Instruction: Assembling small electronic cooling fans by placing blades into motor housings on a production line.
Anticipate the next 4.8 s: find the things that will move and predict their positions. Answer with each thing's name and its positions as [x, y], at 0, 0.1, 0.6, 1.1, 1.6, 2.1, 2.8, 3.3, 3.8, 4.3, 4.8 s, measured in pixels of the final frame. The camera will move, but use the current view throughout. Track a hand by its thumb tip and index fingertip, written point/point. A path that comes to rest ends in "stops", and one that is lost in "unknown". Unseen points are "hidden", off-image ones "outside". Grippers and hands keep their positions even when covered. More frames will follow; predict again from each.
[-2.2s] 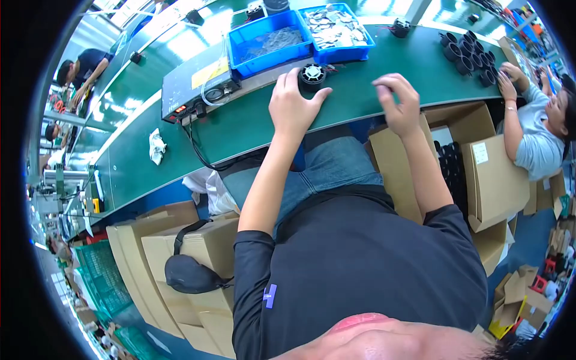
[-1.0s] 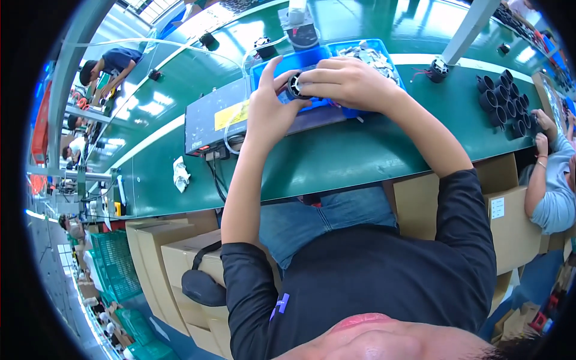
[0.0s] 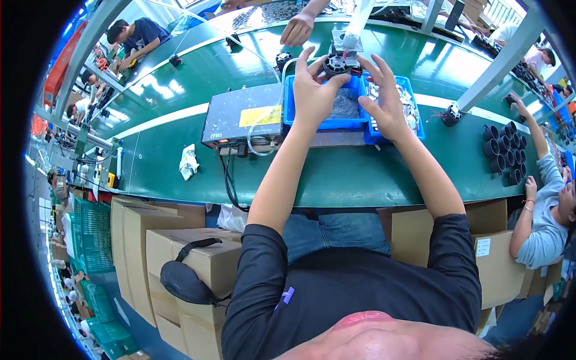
black cylindrical fan housing with wires: [337, 66] [334, 67] [336, 68] [360, 94] [367, 117] [368, 106] [345, 71] [350, 73] [381, 38] [368, 37] [357, 37]
black cylindrical fan housing with wires: [284, 61] [284, 61] [284, 61] [284, 61] [284, 61] [284, 61] [284, 61] [284, 61] [284, 61] [284, 61] [437, 101]
left hand: [347, 80]/[315, 51] [342, 81]/[309, 52] [344, 86]/[308, 57] [365, 115]/[349, 81] [366, 136]/[370, 105] [367, 124]/[356, 88] [353, 82]/[326, 70] [357, 85]/[327, 75] [415, 208]/[412, 207] [399, 200]/[408, 194] [388, 176]/[397, 170]
right hand: [358, 100]/[371, 55] [357, 100]/[364, 55] [371, 89]/[371, 73] [395, 86]/[393, 80] [372, 111]/[365, 100] [370, 101]/[362, 88] [364, 87]/[362, 71] [367, 73]/[360, 68] [407, 63]/[400, 60] [434, 101]/[426, 86] [430, 119]/[430, 94]

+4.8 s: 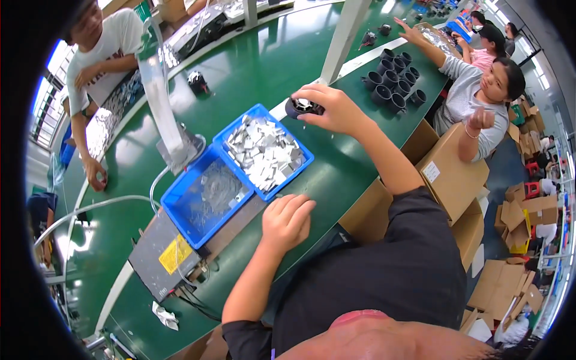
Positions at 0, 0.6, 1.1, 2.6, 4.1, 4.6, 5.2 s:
black cylindrical fan housing with wires: [304, 106] [251, 177] [199, 170] [238, 180] [230, 199] [216, 200] [184, 194]
left hand: [307, 210]/[311, 203] [262, 195]/[233, 168] [225, 177]/[194, 159] [244, 194]/[216, 174] [251, 196]/[231, 165] [246, 186]/[223, 162] [225, 168]/[195, 152]
right hand: [308, 121]/[293, 99] [271, 189]/[251, 179] [249, 184]/[217, 154] [258, 144]/[259, 141] [248, 170]/[239, 157] [237, 156]/[232, 153] [233, 142]/[226, 146]

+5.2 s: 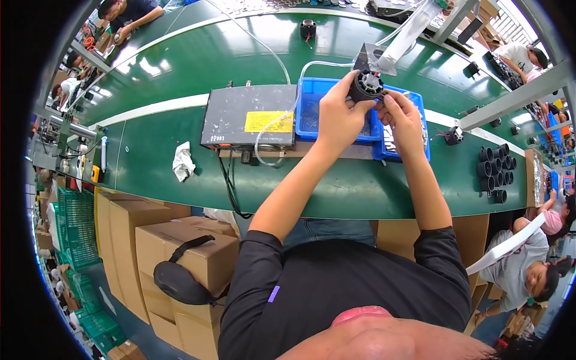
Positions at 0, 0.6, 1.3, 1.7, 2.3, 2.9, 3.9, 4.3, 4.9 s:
black cylindrical fan housing with wires: [366, 85] [401, 59] [404, 46] stops
black cylindrical fan housing with wires: [454, 135] [455, 135] [455, 135] [458, 128] [383, 118] [364, 81] [382, 117] [385, 128] [389, 132]
left hand: [371, 107]/[361, 76] [390, 174]/[402, 164] [383, 168]/[396, 164] [380, 157]/[392, 150] [367, 134]/[366, 96] [363, 100]/[346, 64] [375, 131]/[365, 94] [367, 140]/[375, 98] [374, 142]/[381, 101]
right hand: [389, 98]/[380, 95] [395, 58]/[392, 62] [451, 134]/[455, 126] [453, 136]/[461, 126] [388, 137]/[383, 121] [378, 113]/[383, 83] [396, 110]/[395, 105] [399, 113]/[399, 112] [397, 134]/[394, 119]

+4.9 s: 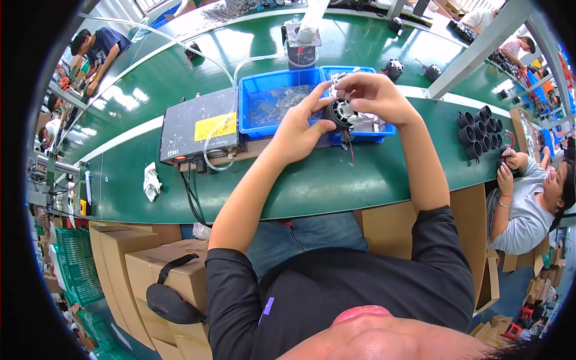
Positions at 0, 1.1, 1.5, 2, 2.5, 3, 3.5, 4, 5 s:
black cylindrical fan housing with wires: [339, 113] [296, 74] [296, 68] [332, 44] hidden hidden hidden hidden [257, 53]
black cylindrical fan housing with wires: [393, 68] [393, 68] [393, 68] [393, 68] [354, 60] [263, 124] [242, 124] [171, 124] [148, 151]
left hand: [329, 129]/[328, 85] [304, 86]/[280, 61] [305, 83]/[278, 57] [350, 131]/[358, 121] [343, 130]/[353, 120] [344, 130]/[332, 94] [318, 111]/[309, 83] [311, 82]/[293, 58] [298, 80]/[276, 57]
right hand: [350, 114]/[343, 99] [332, 84]/[322, 73] [329, 77]/[320, 69] [342, 41]/[342, 43] [356, 64]/[365, 63] [366, 107]/[343, 84] [333, 102]/[322, 86] [328, 84]/[321, 63] [320, 97]/[309, 62]

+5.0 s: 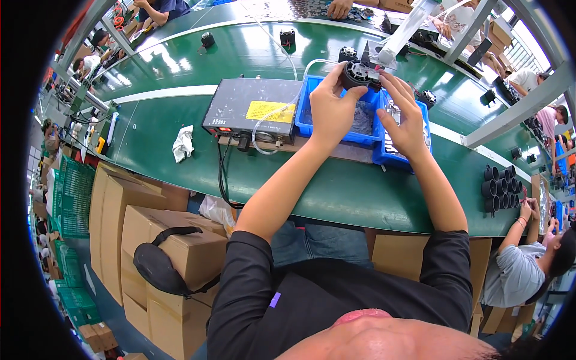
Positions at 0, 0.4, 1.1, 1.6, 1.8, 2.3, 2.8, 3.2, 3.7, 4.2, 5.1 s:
black cylindrical fan housing with wires: [356, 76] [361, 83] [390, 118] [385, 110] [386, 110] [381, 115] [368, 86] [371, 83] [431, 84] [423, 81] [396, 72]
black cylindrical fan housing with wires: [426, 99] [426, 99] [426, 99] [426, 99] [426, 99] [426, 99] [426, 99] [407, 90] [387, 83] [370, 77] [383, 109]
left hand: [362, 93]/[348, 65] [358, 102]/[347, 70] [372, 137]/[383, 112] [373, 128]/[379, 103] [374, 130]/[382, 101] [371, 132]/[380, 102] [368, 101]/[360, 76] [377, 101]/[363, 73] [413, 212]/[429, 214] [406, 207]/[411, 206] [378, 125]/[379, 97]
right hand: [378, 114]/[377, 79] [397, 106]/[396, 87] [397, 117]/[398, 111] [395, 125]/[388, 101] [390, 120]/[384, 99] [383, 113]/[380, 97] [390, 101]/[387, 92] [396, 98]/[390, 91] [442, 88]/[439, 89] [380, 84]/[370, 74] [379, 118]/[383, 103]

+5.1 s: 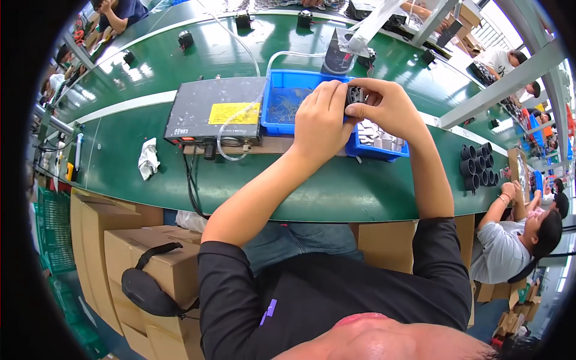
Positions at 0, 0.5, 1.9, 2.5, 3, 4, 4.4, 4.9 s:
black cylindrical fan housing with wires: [355, 97] [338, 79] [357, 104] [366, 121] [363, 121] [353, 100] [349, 107] [338, 96]
left hand: [350, 114]/[349, 85] [338, 98]/[329, 68] [352, 119]/[343, 85] [361, 138]/[368, 100] [360, 134]/[366, 106] [357, 117]/[343, 83] [355, 123]/[351, 91] [351, 109]/[338, 84]
right hand: [350, 107]/[353, 90] [351, 80]/[344, 78] [374, 101]/[371, 97] [381, 104]/[376, 99] [372, 116]/[369, 106] [362, 103]/[360, 88] [365, 110]/[363, 100] [354, 98]/[351, 82]

